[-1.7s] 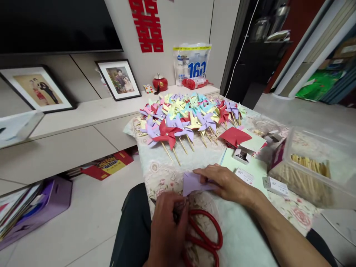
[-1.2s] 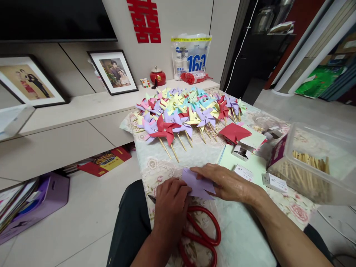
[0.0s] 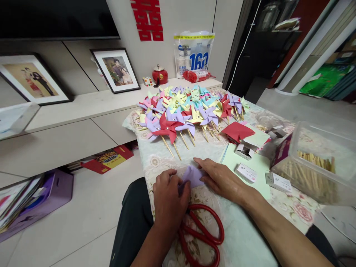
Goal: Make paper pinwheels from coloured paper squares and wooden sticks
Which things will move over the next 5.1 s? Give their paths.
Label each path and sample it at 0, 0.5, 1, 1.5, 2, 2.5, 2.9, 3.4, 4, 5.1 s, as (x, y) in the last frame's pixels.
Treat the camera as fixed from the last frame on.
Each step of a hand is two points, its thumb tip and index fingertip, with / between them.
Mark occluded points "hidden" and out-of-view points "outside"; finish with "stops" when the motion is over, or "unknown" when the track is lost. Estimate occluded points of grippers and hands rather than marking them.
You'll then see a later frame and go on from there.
purple paper square: (191, 177) (191, 176) (188, 177) (188, 178) (188, 181) (189, 181) (187, 182) (187, 181) (190, 179) (191, 173)
left hand: (184, 182)/(182, 185) (185, 187)/(193, 172) (208, 203)/(205, 185) (209, 204)/(202, 184) (211, 208)/(201, 189) (207, 208)/(201, 189) (205, 209)/(199, 191) (203, 207)/(197, 191) (199, 207)/(199, 191) (184, 186)/(187, 177)
right hand: (205, 177)/(193, 160) (203, 177)/(192, 163) (203, 177)/(192, 165) (203, 177)/(192, 168) (204, 178)/(194, 171) (204, 177)/(194, 172) (199, 183)/(194, 181) (200, 185)/(190, 172) (203, 169)/(197, 162) (208, 176)/(195, 166)

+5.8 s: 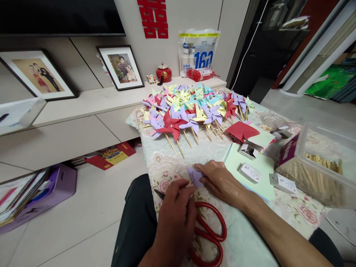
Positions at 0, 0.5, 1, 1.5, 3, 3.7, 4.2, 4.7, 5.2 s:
purple paper square: (196, 177) (195, 174) (194, 176) (194, 176) (195, 178) (198, 178) (197, 178) (201, 179) (175, 173)
red-handled scissors: (198, 225) (198, 225) (198, 225) (198, 225) (198, 225) (198, 225) (198, 225) (198, 225) (189, 227)
left hand: (190, 198)/(197, 189) (197, 199)/(198, 185) (199, 200)/(199, 186) (201, 207)/(200, 189) (191, 198)/(197, 182) (191, 192)/(197, 183) (193, 189)/(195, 175) (199, 185)/(198, 180) (176, 176)/(171, 179)
right hand: (203, 178)/(193, 169) (202, 179)/(193, 168) (203, 178)/(197, 177) (203, 180)/(200, 182) (208, 189)/(200, 186) (208, 183)/(200, 169) (206, 182)/(200, 169) (203, 186)/(206, 191) (200, 245)/(195, 234)

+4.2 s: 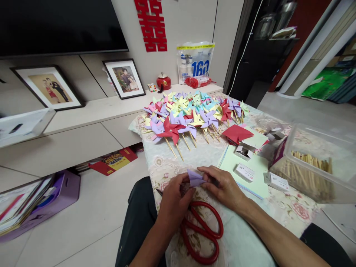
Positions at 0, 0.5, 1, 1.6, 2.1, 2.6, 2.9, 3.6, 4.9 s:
purple paper square: (195, 178) (198, 179) (174, 173) (178, 183) (170, 183) (170, 186) (174, 189) (167, 185) (172, 189)
red-handled scissors: (191, 221) (191, 221) (187, 219) (203, 198) (225, 193) (224, 212) (224, 212) (229, 216) (229, 214)
left hand: (191, 188)/(193, 176) (196, 184)/(195, 179) (174, 175)/(170, 178) (174, 182)/(175, 181) (162, 180)/(164, 179) (161, 180)/(163, 177) (165, 182)/(168, 179) (156, 180)/(158, 176) (162, 184)/(166, 181)
right hand: (203, 182)/(197, 170) (200, 185)/(203, 189) (197, 239)/(194, 229) (213, 205)/(211, 204) (232, 212)/(213, 205) (234, 238)/(223, 230) (230, 236)/(222, 230) (248, 246)/(226, 234) (244, 241)/(221, 226)

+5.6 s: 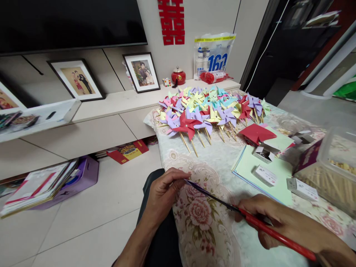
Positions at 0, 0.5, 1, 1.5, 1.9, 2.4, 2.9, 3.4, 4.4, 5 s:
purple paper square: (194, 186) (195, 180) (213, 179) (218, 193) (215, 190) (182, 176) (176, 175) (179, 178) (175, 181) (176, 180)
red-handled scissors: (246, 216) (249, 210) (237, 174) (233, 174) (229, 179) (241, 196) (243, 212) (239, 214) (246, 214) (246, 214)
left hand: (184, 179)/(191, 178) (185, 178)/(189, 175) (212, 183)/(205, 187) (219, 190)/(216, 180) (224, 194)/(219, 185) (182, 175)/(182, 177) (177, 176)/(178, 176) (183, 179)/(184, 177) (178, 182)/(178, 180) (179, 182)/(178, 180)
right hand: (262, 243)/(237, 225) (249, 227)/(240, 224) (220, 190)/(220, 181) (220, 191)/(223, 196) (217, 193)/(224, 199) (246, 208)/(228, 212) (248, 238)/(240, 230) (253, 242)/(237, 231) (263, 248)/(243, 234) (264, 246)/(237, 229)

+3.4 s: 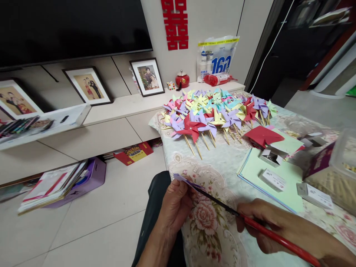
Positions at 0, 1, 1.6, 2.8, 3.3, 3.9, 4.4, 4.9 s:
purple paper square: (184, 181) (180, 183) (181, 183) (180, 178) (219, 154) (233, 160) (234, 165) (236, 160)
red-handled scissors: (246, 220) (252, 220) (253, 220) (236, 199) (213, 214) (222, 208) (222, 217) (222, 220)
left hand: (188, 182)/(188, 179) (182, 185)/(182, 182) (183, 184)/(183, 182) (179, 179)/(179, 176) (221, 152)/(216, 158) (234, 160)/(231, 161) (230, 213)/(233, 211) (236, 158)/(239, 152)
right hand: (261, 250)/(244, 238) (271, 256)/(250, 240) (273, 255)/(244, 235) (233, 209)/(242, 215) (225, 225)/(219, 219) (239, 156)/(237, 159) (239, 158)/(237, 161) (243, 155)/(238, 155)

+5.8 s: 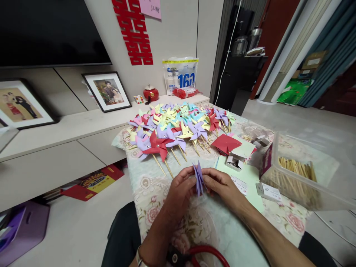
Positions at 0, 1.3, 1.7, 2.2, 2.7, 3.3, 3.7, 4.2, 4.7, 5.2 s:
purple paper square: (199, 179) (202, 179) (204, 182) (206, 188) (207, 181) (201, 180) (204, 170) (202, 172) (199, 172) (192, 173)
left hand: (199, 176)/(201, 168) (195, 176)/(195, 166) (199, 178)/(198, 172) (201, 181)/(198, 178) (194, 173)/(206, 175) (197, 175)/(201, 172) (183, 166)/(195, 171) (200, 178)/(201, 177) (200, 174)/(201, 166) (196, 173)/(194, 169)
right hand: (202, 176)/(195, 175) (206, 178)/(207, 173) (207, 179)/(206, 173) (204, 187)/(203, 160) (208, 175)/(212, 155) (209, 176)/(211, 154) (211, 171)/(217, 152) (208, 173)/(213, 154) (204, 176)/(211, 153) (207, 181)/(202, 174)

